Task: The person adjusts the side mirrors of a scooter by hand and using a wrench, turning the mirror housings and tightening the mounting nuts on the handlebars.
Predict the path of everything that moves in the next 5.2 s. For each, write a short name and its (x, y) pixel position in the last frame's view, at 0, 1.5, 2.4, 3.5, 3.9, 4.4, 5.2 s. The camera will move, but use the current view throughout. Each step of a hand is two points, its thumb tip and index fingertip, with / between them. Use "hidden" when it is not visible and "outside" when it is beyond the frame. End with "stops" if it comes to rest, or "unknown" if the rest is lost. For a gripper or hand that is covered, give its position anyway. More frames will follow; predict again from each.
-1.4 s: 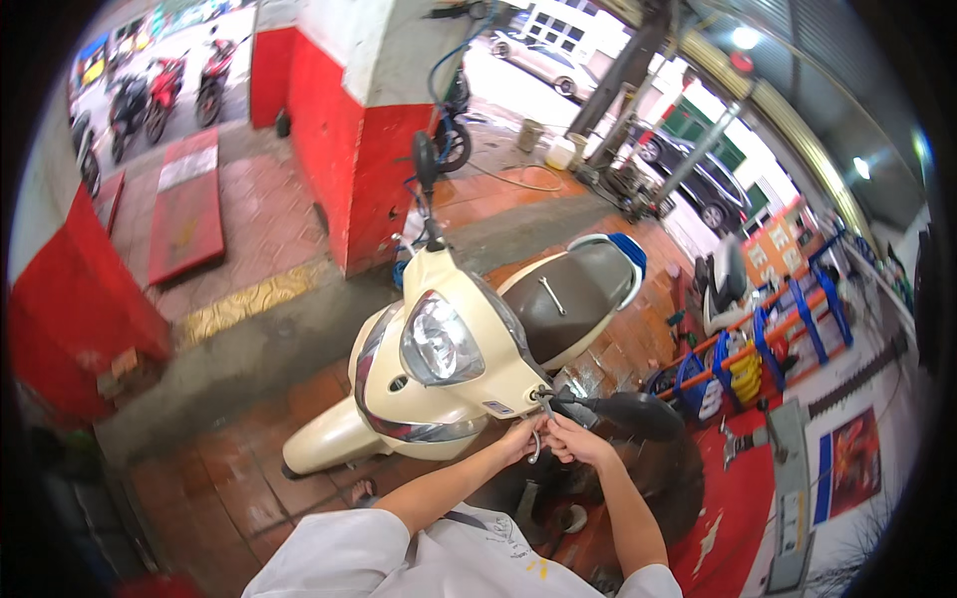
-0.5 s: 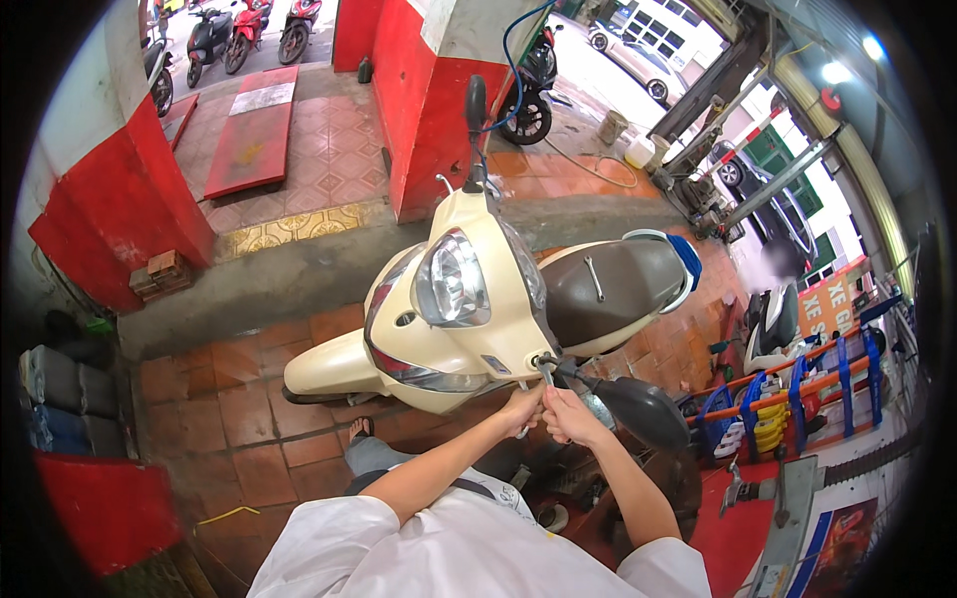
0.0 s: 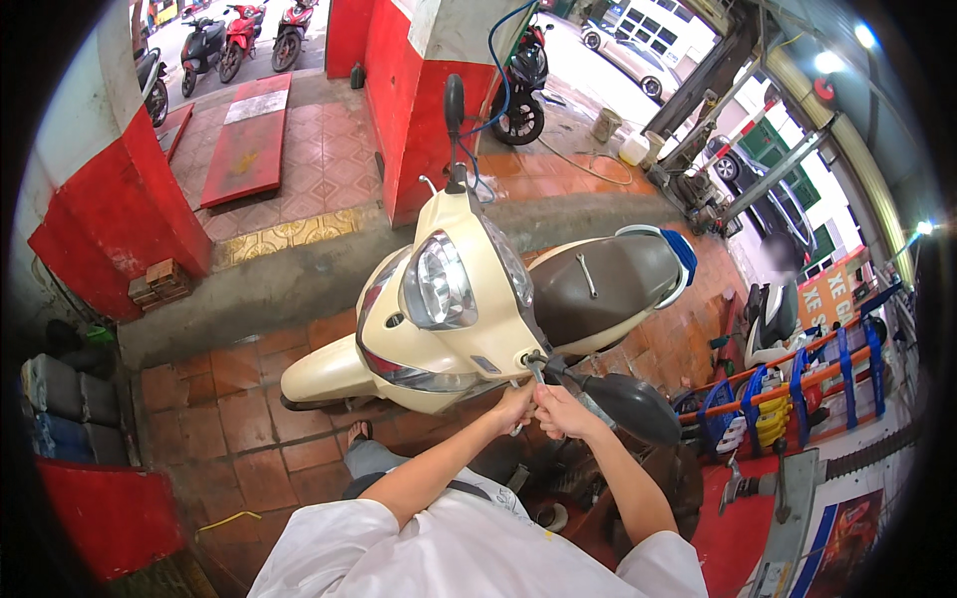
black scooter side mirror: (631, 407) (623, 414) (535, 431) (527, 273) (610, 425) (625, 293) (638, 383)
silver wrench: (540, 381) (575, 363) (556, 357) (543, 356) stops
left hand: (536, 377)/(535, 399) (531, 369)/(527, 356) (551, 395)/(544, 384) (530, 294)/(521, 301) (572, 393)/(567, 382) (585, 325)/(569, 315) (591, 373)/(580, 359)
right hand: (537, 386)/(543, 407) (572, 370)/(569, 378) (560, 364)/(559, 378) (550, 364)/(544, 377) (548, 364)/(544, 376) (550, 364)/(545, 375) (552, 365)/(550, 368)

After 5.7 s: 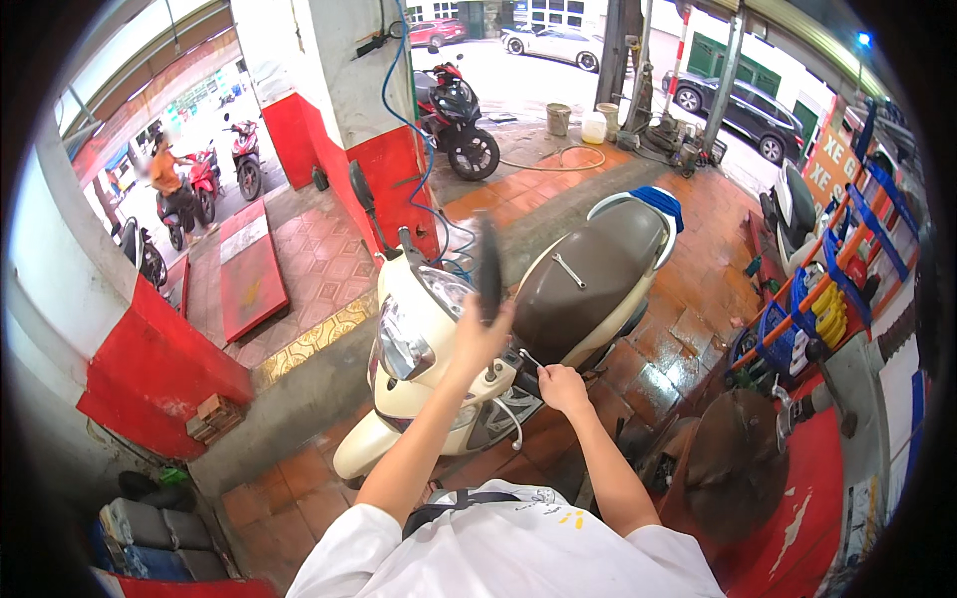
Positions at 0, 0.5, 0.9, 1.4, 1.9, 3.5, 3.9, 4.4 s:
black scooter side mirror: (489, 275) (385, 353) (586, 338) (427, 289) (576, 320) (427, 429) (403, 408) (399, 403)
left hand: (513, 303)/(497, 307) (445, 341)/(451, 357) (556, 362)/(540, 345) (470, 304)/(476, 326) (551, 360)/(534, 341) (495, 382)/(477, 396) (477, 371)/(462, 385) (456, 346)/(459, 378)

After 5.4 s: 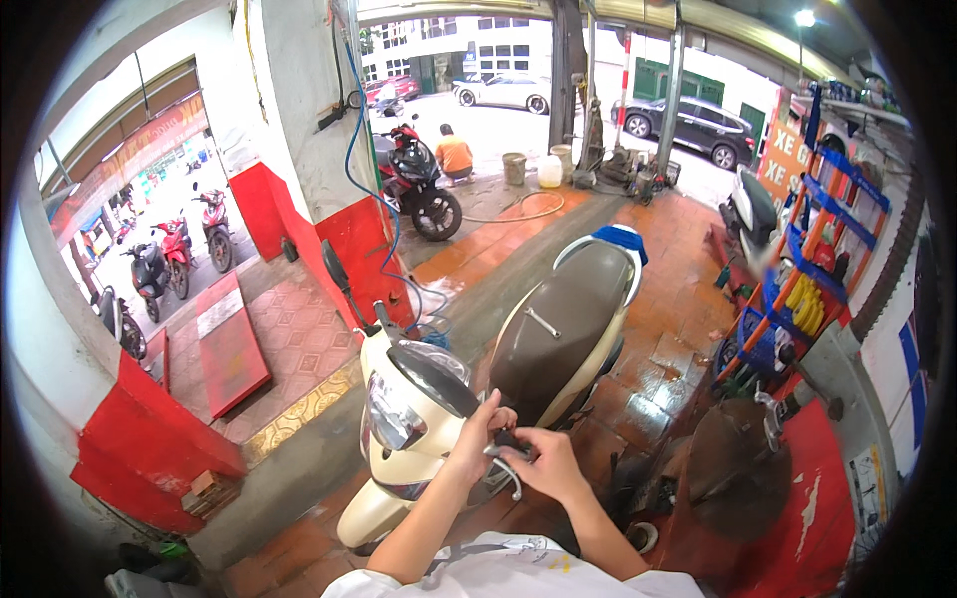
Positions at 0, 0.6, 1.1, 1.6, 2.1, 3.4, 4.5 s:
black scooter side mirror: (438, 381) (517, 386) (600, 331) (575, 306) (555, 301) (549, 294) (549, 294)
silver wrench: hidden (568, 447) (618, 394) (588, 335) (571, 330) (437, 353) (400, 324)
left hand: (495, 392)/(491, 429) (538, 439)/(544, 454) (582, 384)/(576, 384) (549, 374)/(542, 375) (543, 374)/(539, 375) (358, 424)/(356, 416) (385, 335)/(382, 331)
right hand: (507, 450)/(515, 434) (550, 472)/(544, 470) (604, 403)/(600, 408) (581, 344)/(585, 350) (572, 333)/(578, 332) (425, 375)/(432, 366) (400, 339)/(399, 332)

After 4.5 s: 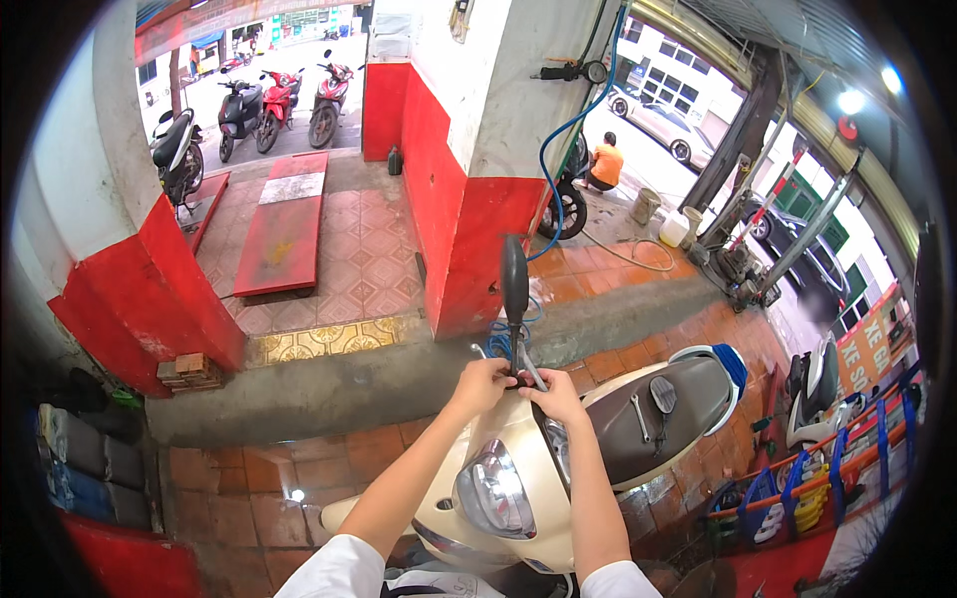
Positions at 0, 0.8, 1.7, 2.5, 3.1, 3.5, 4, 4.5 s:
silver wrench: (532, 371) (540, 360) (539, 362) (539, 353) (543, 355) (545, 364) (451, 381) (485, 392)
left hand: (516, 384)/(512, 373) (512, 374)/(511, 383) (508, 369)/(506, 379) (511, 367)/(511, 376) (506, 364)/(507, 370) (492, 352)/(500, 360) (459, 385)/(474, 408) (484, 392)/(479, 391)
right hand: (524, 390)/(524, 377) (524, 381)/(523, 369) (525, 381)/(523, 376) (528, 369)/(525, 365) (529, 366)/(525, 367) (544, 363)/(533, 361) (507, 422)/(505, 424) (497, 320)/(500, 323)

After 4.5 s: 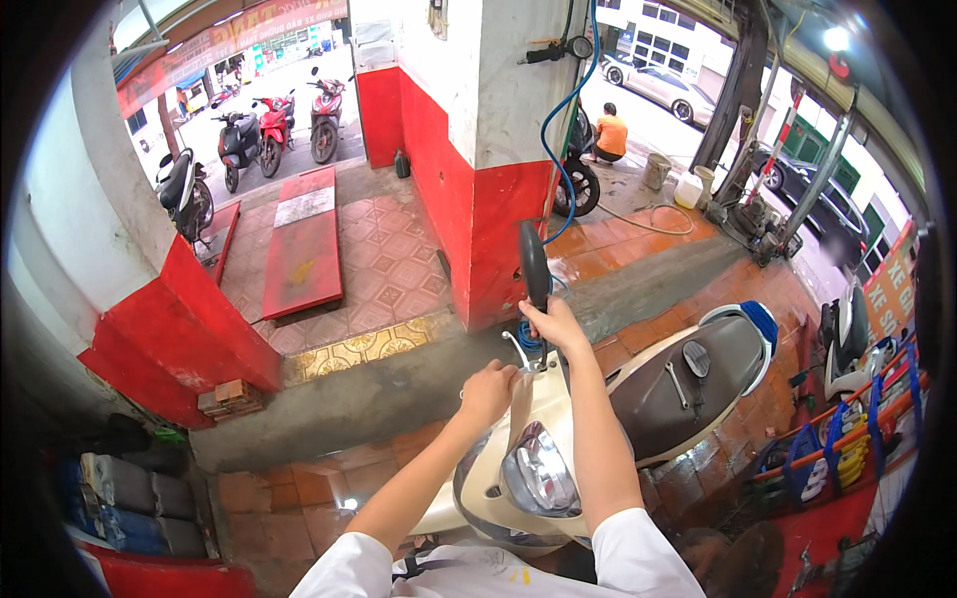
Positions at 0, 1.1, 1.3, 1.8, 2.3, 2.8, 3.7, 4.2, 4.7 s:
black scooter side mirror: (534, 268) (533, 267) (532, 267) (532, 265) (532, 267) (535, 267) (536, 266) (516, 269) (625, 329)
silver wrench: (517, 377) (526, 383) (527, 377) (535, 371) (535, 373) (537, 375) (532, 385) (481, 350) (484, 370)
left hand: (516, 376)/(512, 376) (526, 386)/(521, 381) (530, 388)/(522, 382) (539, 385)/(528, 381) (542, 381)/(526, 389) (540, 381)/(527, 391) (531, 383)/(516, 405) (504, 372)/(491, 380) (502, 391)/(497, 396)
right hand: (519, 304)/(523, 308) (519, 298)/(525, 308) (519, 298)/(525, 307) (520, 296)/(525, 309) (519, 297)/(523, 312) (520, 298)/(526, 313) (528, 297)/(528, 316) (516, 304)/(518, 318) (563, 349)/(565, 342)

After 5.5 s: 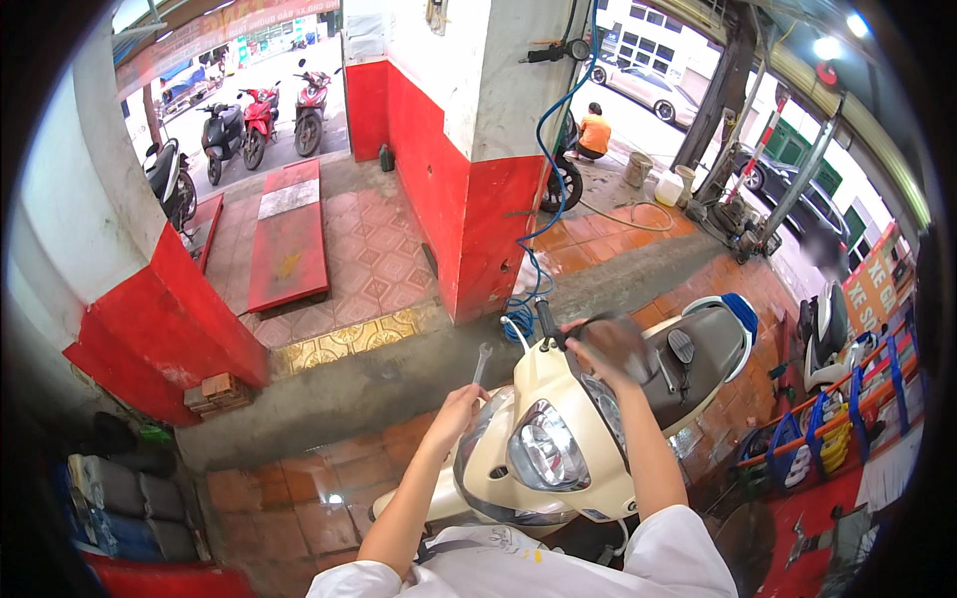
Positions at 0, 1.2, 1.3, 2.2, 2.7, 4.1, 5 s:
black scooter side mirror: (616, 347) (635, 323) (625, 342) (500, 262) (490, 325) (499, 262) (603, 270)
silver wrench: (478, 369) (480, 387) (482, 388) (496, 395) (485, 394) (500, 401) (484, 402)
left hand: (476, 383)/(487, 401) (472, 404)/(480, 419) (475, 403)/(483, 420) (485, 405)/(491, 424) (476, 406)/(485, 422) (494, 415)/(500, 430) (478, 416)/(486, 432)
right hand: (568, 340)/(568, 328) (567, 317)/(575, 314) (561, 345)/(570, 337) (505, 297)/(515, 297) (503, 340)/(515, 330) (508, 294)/(512, 289) (572, 287)/(571, 284)

